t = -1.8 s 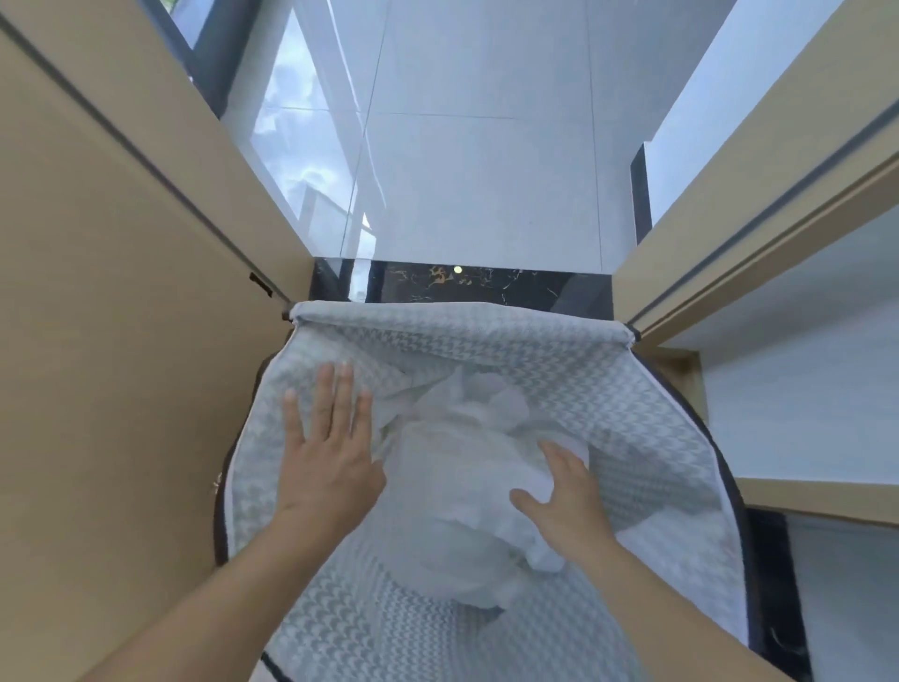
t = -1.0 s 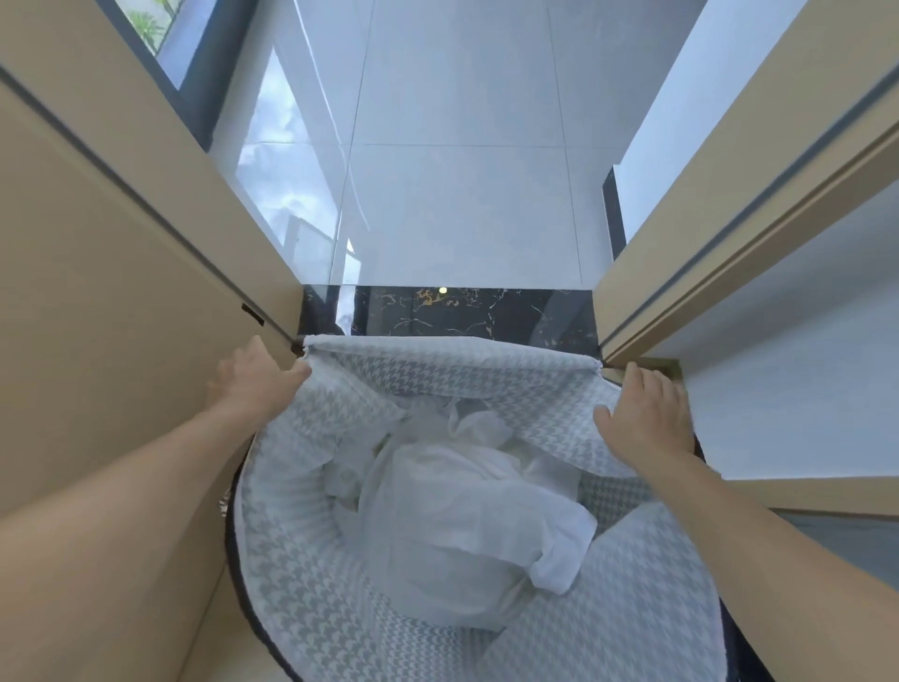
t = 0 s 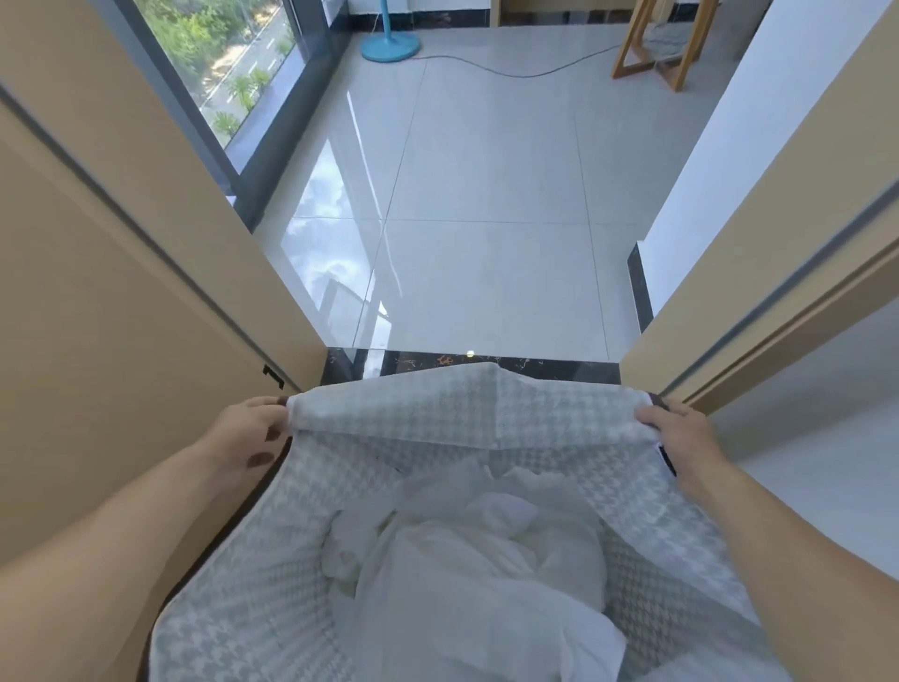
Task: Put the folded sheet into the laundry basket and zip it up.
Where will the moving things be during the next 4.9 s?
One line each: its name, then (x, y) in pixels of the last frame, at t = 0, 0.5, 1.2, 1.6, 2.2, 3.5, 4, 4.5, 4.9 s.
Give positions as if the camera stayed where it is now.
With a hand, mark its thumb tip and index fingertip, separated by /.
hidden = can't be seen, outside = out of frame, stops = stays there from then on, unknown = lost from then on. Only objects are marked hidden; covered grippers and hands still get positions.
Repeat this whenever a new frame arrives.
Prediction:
houndstooth fabric laundry basket: (471, 541) (498, 588) hidden hidden outside (448, 526) (436, 557) (445, 563) (435, 555)
left hand: (282, 428)/(301, 416) (181, 350)/(188, 359) unknown
right hand: (633, 414)/(632, 408) (777, 337)/(777, 355) unknown

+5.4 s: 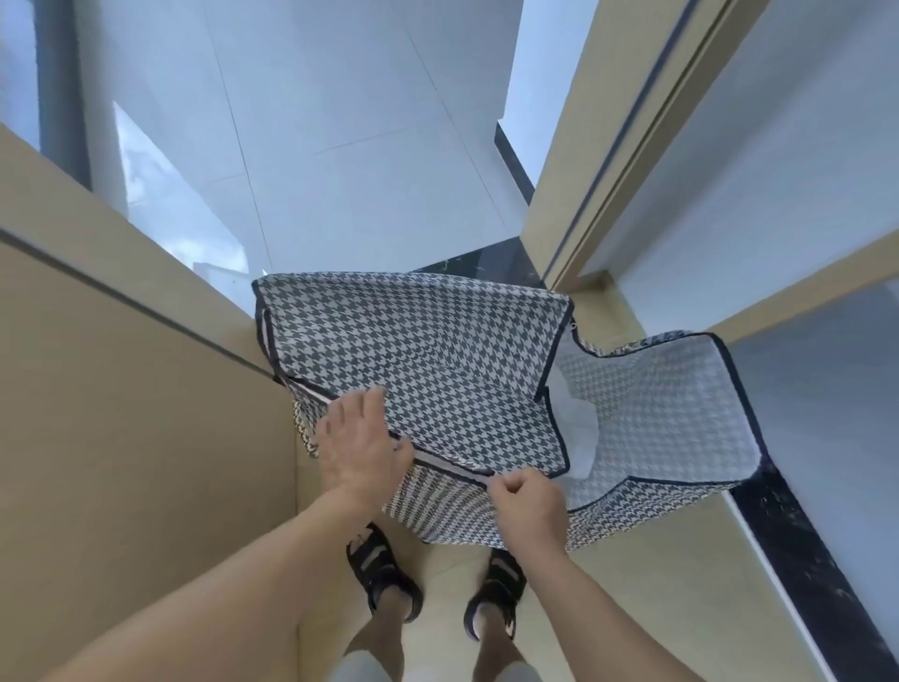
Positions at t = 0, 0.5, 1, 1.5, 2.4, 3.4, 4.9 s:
houndstooth fabric laundry basket: (485, 401) (514, 414) (490, 442) (476, 454) (506, 456) (484, 463) (554, 464)
left hand: (409, 434)/(385, 398) (488, 522)/(490, 524) (475, 628)/(457, 581) (448, 611)/(440, 608) (632, 512)/(615, 517) (674, 468)/(664, 480) (675, 441)/(689, 458)
right hand: (499, 478)/(498, 497) (504, 522)/(517, 540) (498, 564)/(503, 582) (566, 536)/(578, 557) (656, 533)/(673, 539) (680, 460)/(676, 462) (646, 365)/(667, 369)

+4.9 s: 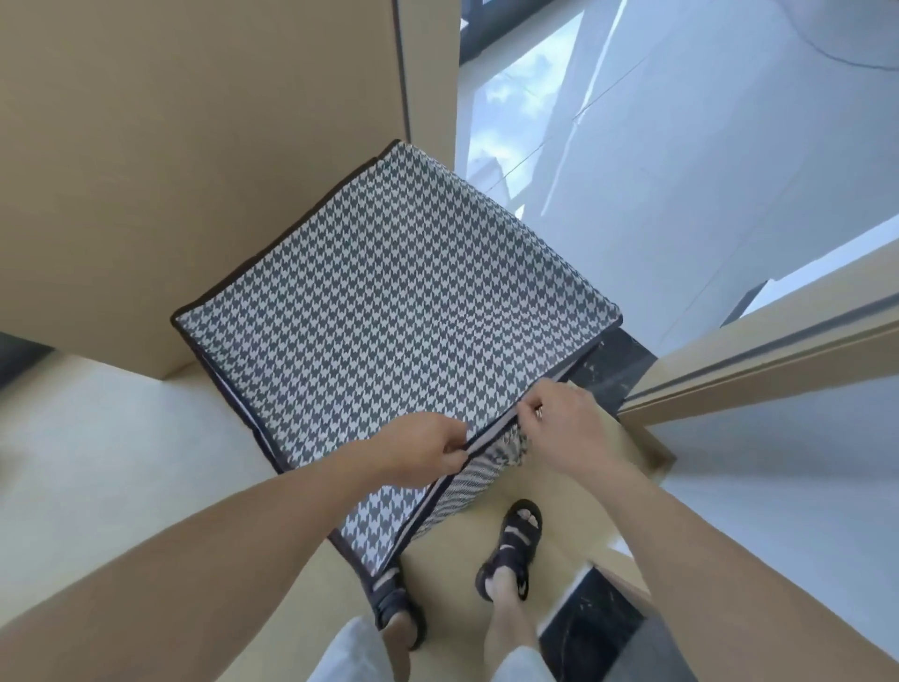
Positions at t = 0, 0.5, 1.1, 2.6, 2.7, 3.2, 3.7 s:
houndstooth fabric laundry basket: (393, 337) (418, 327) (444, 294) (420, 289) (420, 281) (413, 290) (410, 307)
left hand: (465, 448)/(452, 460) (521, 405)/(504, 412) (583, 327)/(564, 341) (342, 175)/(342, 196) (338, 155)/(340, 176) (326, 185)/(319, 205) (319, 210)/(327, 220)
right hand: (522, 399)/(526, 415) (567, 341)/(571, 353) (624, 289)/(628, 297) (579, 360)/(551, 375) (594, 364)/(569, 380) (571, 375)/(545, 387) (542, 395)/(524, 410)

